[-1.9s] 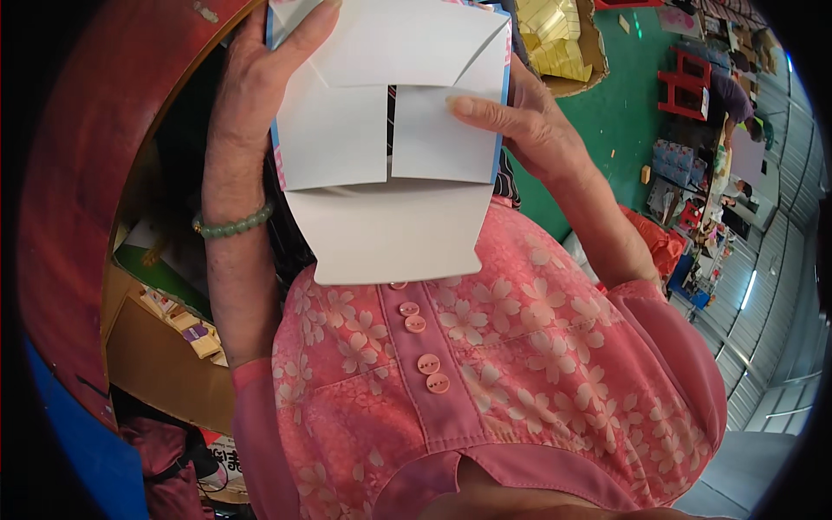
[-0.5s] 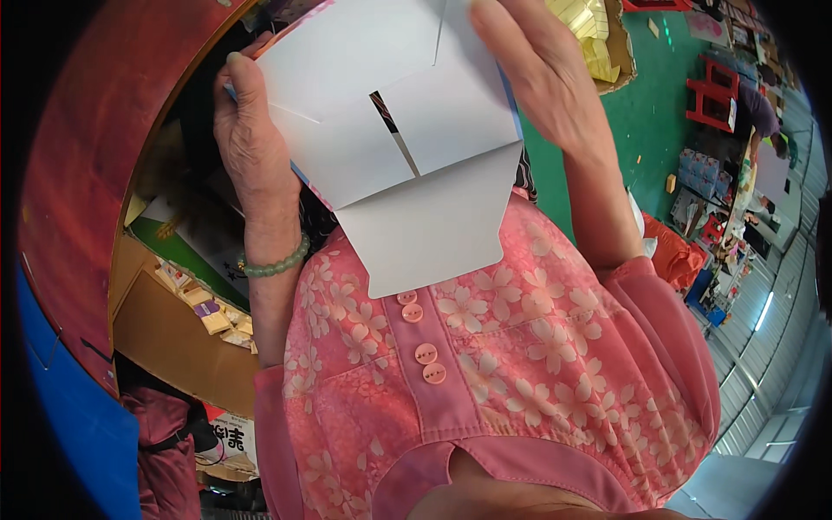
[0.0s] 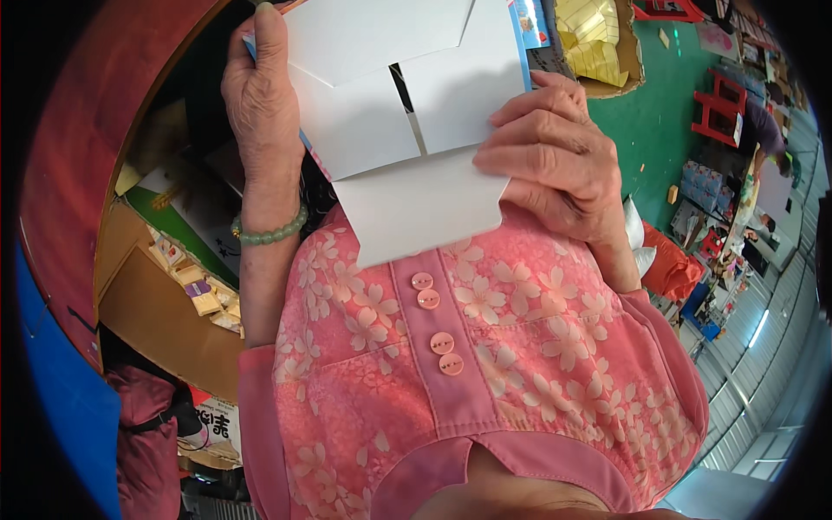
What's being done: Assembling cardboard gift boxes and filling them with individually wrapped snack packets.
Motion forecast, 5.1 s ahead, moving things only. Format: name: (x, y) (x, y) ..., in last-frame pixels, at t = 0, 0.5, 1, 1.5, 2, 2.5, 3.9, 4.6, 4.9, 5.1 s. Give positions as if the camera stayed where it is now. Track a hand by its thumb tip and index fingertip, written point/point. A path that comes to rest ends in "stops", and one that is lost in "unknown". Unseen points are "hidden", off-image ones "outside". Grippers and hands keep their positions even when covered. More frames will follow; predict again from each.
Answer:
blue and white cardboard gift box: (400, 97) (386, 87) (385, 72) (386, 67) (402, 80) (415, 91) (414, 95) (392, 73) stops
left hand: (254, 18)/(286, 15) (286, 38)/(265, 3) (369, 112)/(268, 7) (340, 68)/(278, 2) (338, 34)/outside (355, 39)/outside unknown
right hand: (489, 204)/(488, 163) (473, 110)/(480, 95) (466, 90)/(467, 55) (426, 140)/(438, 46) (438, 145)/(461, 73) (449, 149)/(463, 91) (449, 156)/(466, 115) (436, 136)/(454, 81) (433, 131)/(454, 66) (437, 120)/(457, 77)

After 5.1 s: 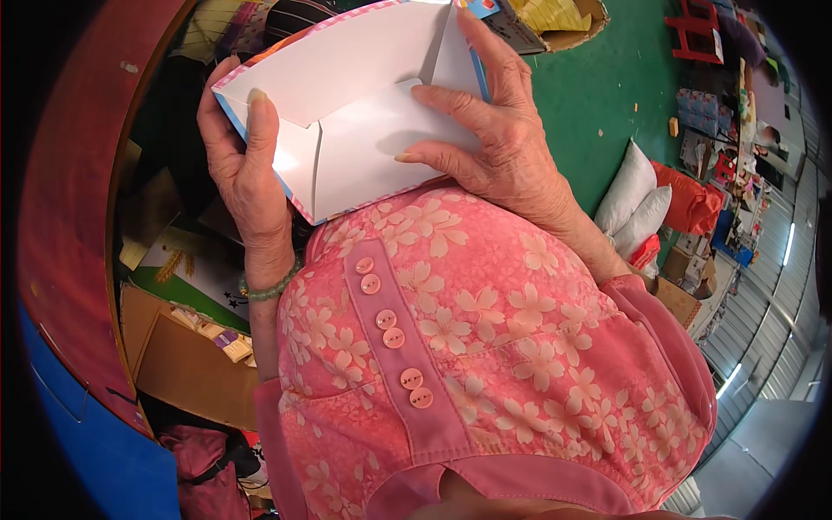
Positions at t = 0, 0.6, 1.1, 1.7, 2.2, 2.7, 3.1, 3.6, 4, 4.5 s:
blue and white cardboard gift box: (356, 107) (356, 113) (357, 114) (362, 108) (341, 137) (542, 78) hidden hidden hidden hidden
left hand: (255, 94)/(232, 62) (250, 100)/(231, 67) (251, 103)/(233, 67) (206, 111)/(224, 62) (238, 145)/(216, 107) (405, 7)/outside unknown
right hand: (414, 138)/(420, 90) (417, 146)/(417, 98) (412, 146)/(417, 68) (467, 100)/(441, 2) (418, 132)/(392, 29) (663, 155)/(656, 26) unknown

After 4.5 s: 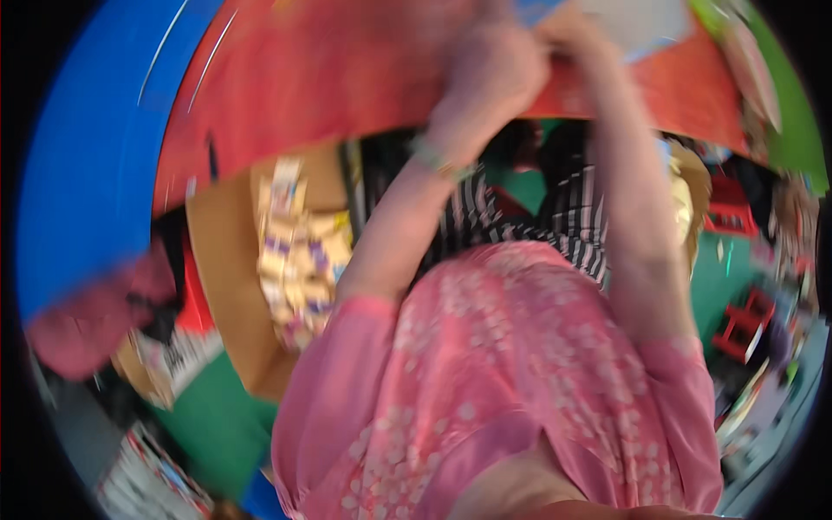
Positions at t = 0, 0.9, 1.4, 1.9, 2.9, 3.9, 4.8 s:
blue and white cardboard gift box: (611, 23) outside outside stops
stack of wrapped snack packets: hidden (321, 305) (319, 293) (335, 253) (331, 254) (326, 205) (329, 199)
left hand: (532, 69)/(509, 38) (334, 307)/(286, 309) (332, 305)/(299, 301) (341, 278)/(309, 264) (289, 269)/(292, 252) (373, 248)/(365, 264) (337, 245)/(339, 239)
right hand: (526, 26)/outside outside (407, 210)/(383, 192) (312, 259)/(332, 229) (312, 243)/(311, 225) (301, 214)/(297, 188) (295, 195)/(293, 194)

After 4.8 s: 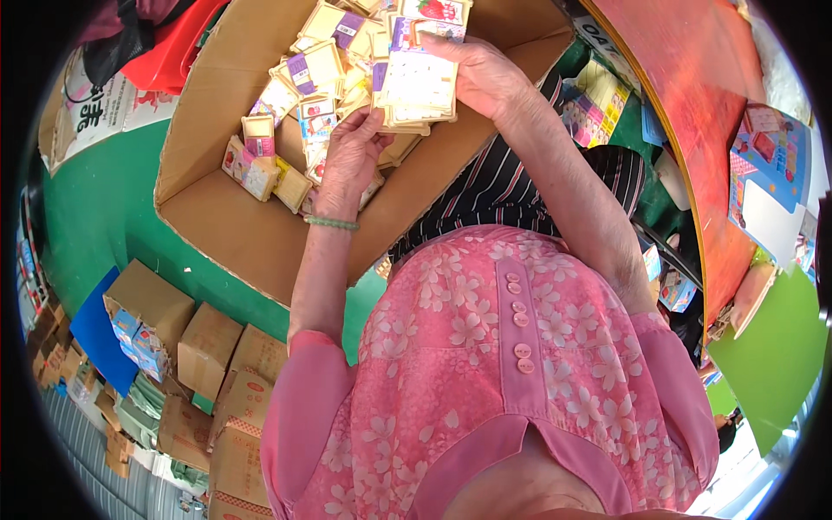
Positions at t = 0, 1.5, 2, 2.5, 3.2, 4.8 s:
stack of wrapped snack packets: (419, 68) (520, 78) (526, 89) (532, 99) (516, 114) (518, 172)
left hand: (376, 111)/(379, 108) (411, 93)/(409, 106) (433, 57)/(406, 63) (446, 46)/(426, 53) (382, 73)/(383, 52) (491, 117)/(510, 116)
right hand: (422, 35)/(402, 33) (560, 64)/(524, 42) (571, 73)/(534, 49) (570, 92)/(538, 66) (548, 121)/(520, 85) (547, 191)/(526, 141)

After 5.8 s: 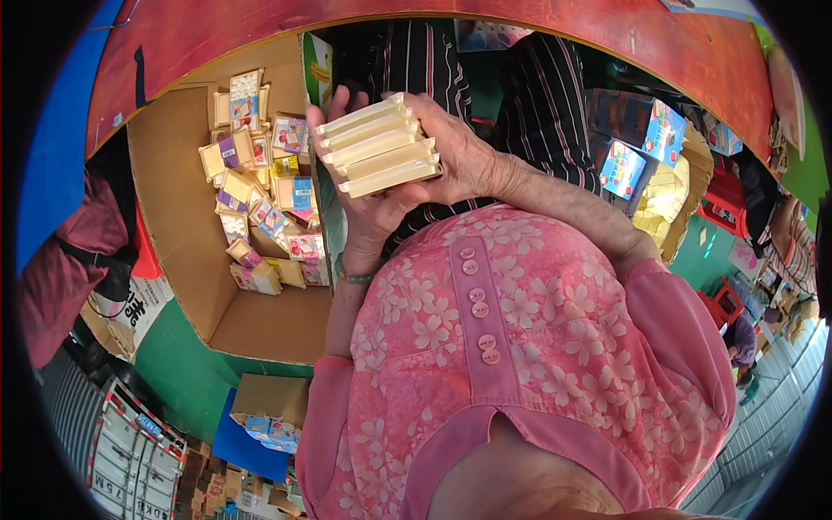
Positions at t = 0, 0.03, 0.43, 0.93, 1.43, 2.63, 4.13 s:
blue and white cardboard gift box: (709, 6) (709, 6) (709, 6) (709, 6) (709, 6) outside outside
stack of wrapped snack packets: (378, 146) (377, 144) (375, 149) (388, 118) hidden hidden hidden
left hand: (425, 194)/(361, 109) (422, 191)/(348, 105) (403, 177)/(378, 139) (370, 147)/(361, 101) unknown
right hand: (402, 186)/(392, 94) (402, 185)/(389, 97) (396, 194)/(392, 124) (408, 195)/(408, 99) unknown

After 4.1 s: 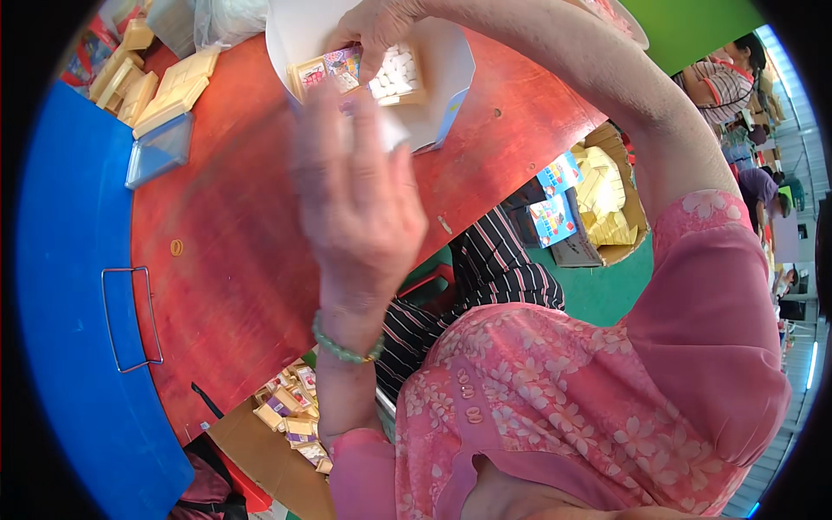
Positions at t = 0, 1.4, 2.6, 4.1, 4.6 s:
blue and white cardboard gift box: (383, 78) (335, 75) (342, 105) (360, 107) (361, 113)
stack of wrapped snack packets: (361, 78) (340, 70) (349, 73) (354, 88) (348, 97)
left hand: (388, 152)/(362, 94) (343, 87)/(340, 46) (368, 88)/(349, 47) (335, 83)/(340, 44) (337, 102)/(332, 59)
right hand: (369, 87)/(345, 84) outside/(341, 1) (379, 16)/(356, 34) (389, 8)/(356, 23) (382, 8)/(363, 8)

